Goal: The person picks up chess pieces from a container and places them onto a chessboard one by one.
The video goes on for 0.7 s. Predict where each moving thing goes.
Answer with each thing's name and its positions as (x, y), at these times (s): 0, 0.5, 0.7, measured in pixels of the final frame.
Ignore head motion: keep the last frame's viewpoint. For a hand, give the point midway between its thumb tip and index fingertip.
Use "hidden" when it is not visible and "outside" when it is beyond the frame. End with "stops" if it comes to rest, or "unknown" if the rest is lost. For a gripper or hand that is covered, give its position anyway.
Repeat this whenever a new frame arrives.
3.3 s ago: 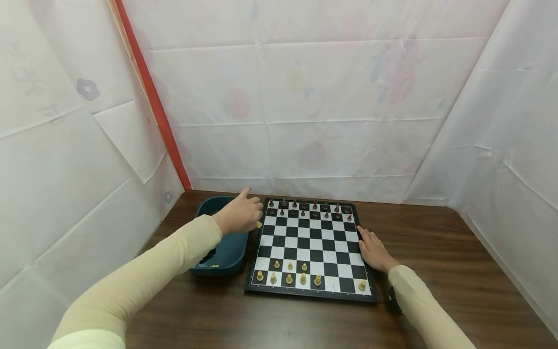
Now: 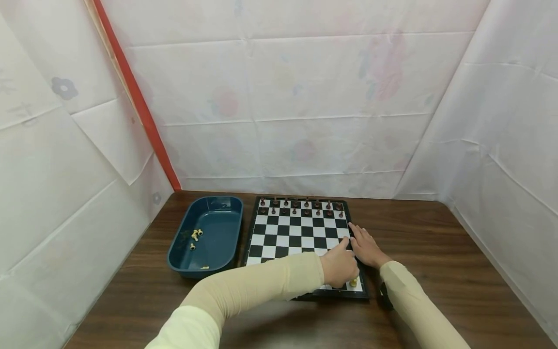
left hand: (341, 281) (327, 269) (306, 257)

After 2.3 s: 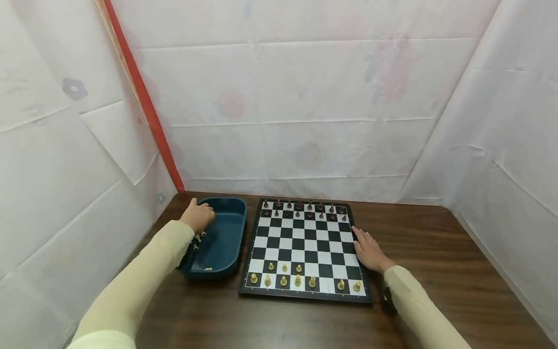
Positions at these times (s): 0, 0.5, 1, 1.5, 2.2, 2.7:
gold chess pawn: hidden hidden hidden hidden (221, 226) (242, 236)
left hand: (199, 224) (198, 225) (198, 226) (199, 230) (213, 225) (233, 232)

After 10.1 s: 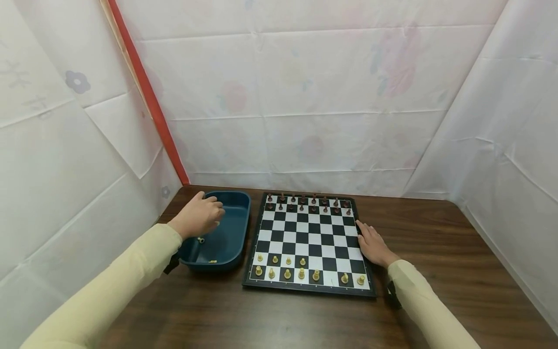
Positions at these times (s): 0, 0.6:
left hand: (212, 223) (238, 230)

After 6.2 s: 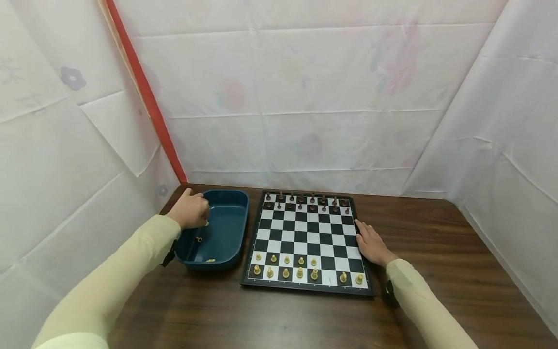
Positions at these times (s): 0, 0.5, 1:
gold chess pawn: (207, 223) (229, 223) (254, 227)
left hand: (197, 224) (220, 224) (243, 227)

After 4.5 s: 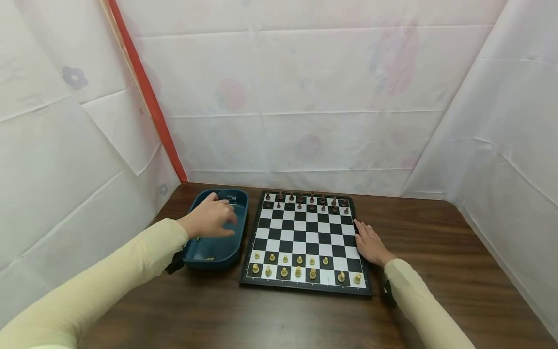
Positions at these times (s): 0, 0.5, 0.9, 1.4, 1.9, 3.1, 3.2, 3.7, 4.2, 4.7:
small gold chess piece: hidden hidden hidden hidden hidden hidden (216, 243) (220, 235) (232, 230) hidden

